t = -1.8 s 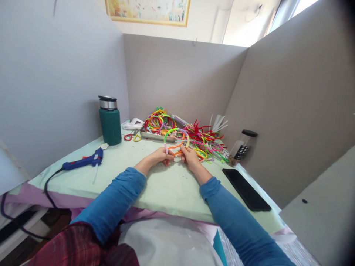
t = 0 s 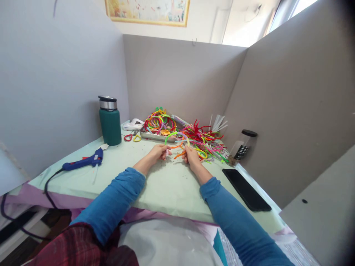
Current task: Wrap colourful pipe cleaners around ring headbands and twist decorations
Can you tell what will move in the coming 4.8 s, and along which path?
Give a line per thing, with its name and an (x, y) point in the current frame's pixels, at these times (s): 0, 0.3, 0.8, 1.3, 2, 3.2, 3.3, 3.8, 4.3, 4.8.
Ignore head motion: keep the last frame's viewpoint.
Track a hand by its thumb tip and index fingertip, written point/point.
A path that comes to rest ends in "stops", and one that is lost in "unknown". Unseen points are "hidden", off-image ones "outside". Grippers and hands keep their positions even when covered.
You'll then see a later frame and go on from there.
multicoloured pipe-cleaner-wrapped headband: (177, 133) (179, 133) (179, 132) (178, 130) (177, 131) (174, 154) stops
left hand: (170, 146)/(171, 149) (171, 149)/(172, 151) (173, 152)/(171, 152) (175, 157)/(172, 154) (170, 159)/(171, 160) (175, 153)/(172, 158) (175, 153)/(172, 158) (171, 146)/(171, 152) (173, 150)/(171, 154) (170, 151)/(171, 153)
right hand: (185, 144)/(184, 151) (186, 144)/(185, 151) (185, 144)/(183, 150) (184, 143)/(182, 150) (182, 145)/(181, 151) (178, 151)/(179, 158) (177, 151)/(179, 158) (177, 151)/(177, 156) (177, 152)/(178, 157) (180, 150)/(179, 155)

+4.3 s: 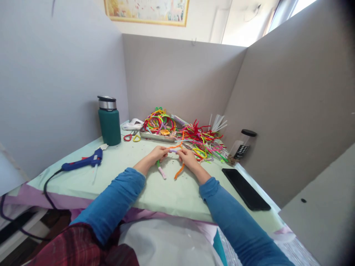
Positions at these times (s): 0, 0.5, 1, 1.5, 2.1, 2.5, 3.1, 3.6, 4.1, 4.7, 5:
multicoloured pipe-cleaner-wrapped headband: (173, 151) (173, 151) (174, 154) (174, 155) (174, 154) (173, 155) (173, 154) (173, 154) (178, 154) (178, 155) (178, 157)
left hand: (173, 150)/(171, 154) (170, 151)/(171, 153) (172, 153)/(171, 156) (174, 154)/(172, 157) (173, 152)/(166, 144) (170, 151)/(169, 150) (164, 155)/(165, 152) (165, 153)/(165, 154) (174, 155)/(174, 157) (178, 155)/(173, 159) (178, 156)/(175, 158)
right hand: (177, 152)/(177, 157) (180, 150)/(178, 155) (189, 150)/(186, 150) (183, 156)/(181, 157) (186, 148)/(185, 149) (193, 143)/(192, 143) (187, 147)/(185, 150) (184, 150)/(182, 152) (180, 148)/(179, 156) (184, 144)/(185, 150) (180, 147)/(181, 153)

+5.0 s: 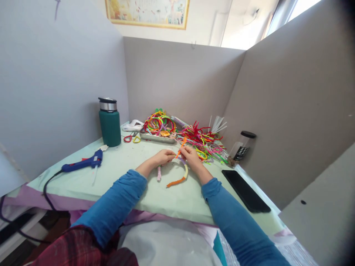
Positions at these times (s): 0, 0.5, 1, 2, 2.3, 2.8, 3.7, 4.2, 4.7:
orange pipe cleaner: (182, 146) (181, 145) (181, 143) (181, 143) (185, 139) (184, 142) (184, 141) (179, 149) (179, 159)
right hand: (180, 149)/(182, 154) (179, 150)/(181, 155) (178, 150)/(179, 155) (180, 147)/(180, 154) (184, 146)/(183, 150) (183, 146)/(183, 153) (185, 147)/(182, 142) (179, 150)/(178, 152) (177, 153)/(176, 151)

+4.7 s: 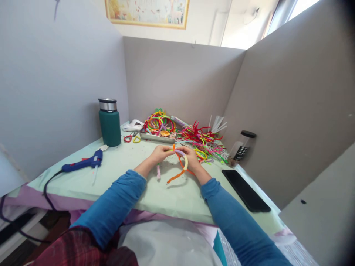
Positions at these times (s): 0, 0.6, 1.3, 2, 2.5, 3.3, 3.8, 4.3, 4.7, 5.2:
orange pipe cleaner: (179, 159) (177, 160) (176, 164) (176, 164) (172, 160) (170, 147) (174, 149) (174, 150) (175, 150) (179, 154)
left hand: (177, 152)/(175, 153) (177, 150)/(175, 153) (176, 155)/(172, 158) (176, 155)/(171, 158) (172, 151)/(168, 154) (172, 150)/(168, 154) (174, 153)/(173, 156) stops

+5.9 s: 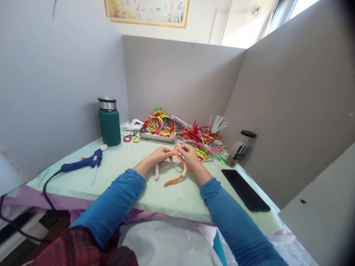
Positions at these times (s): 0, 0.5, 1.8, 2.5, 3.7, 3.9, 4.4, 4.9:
orange pipe cleaner: (177, 153) (175, 149) (174, 148) (172, 147) (174, 148) stops
right hand: (177, 148)/(179, 152) (176, 149)/(177, 152) (175, 149)/(174, 153) (173, 153)/(173, 158) (176, 149)/(176, 153) (176, 149)/(176, 154) (175, 151)/(176, 153) (178, 147)/(180, 151)

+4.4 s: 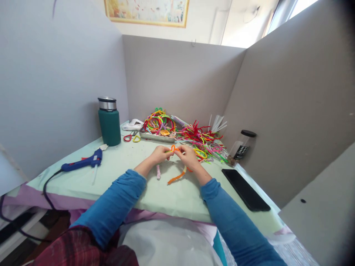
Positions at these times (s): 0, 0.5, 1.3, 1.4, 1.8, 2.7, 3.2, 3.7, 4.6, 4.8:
right hand: (175, 151)/(176, 153) (178, 147)/(181, 151) (184, 153)/(186, 154) (184, 154)/(186, 156) (177, 152)/(176, 155) (176, 151)/(176, 153) (176, 150)/(177, 151) (176, 150)/(175, 152) (178, 154)/(179, 156) (179, 151)/(178, 152)

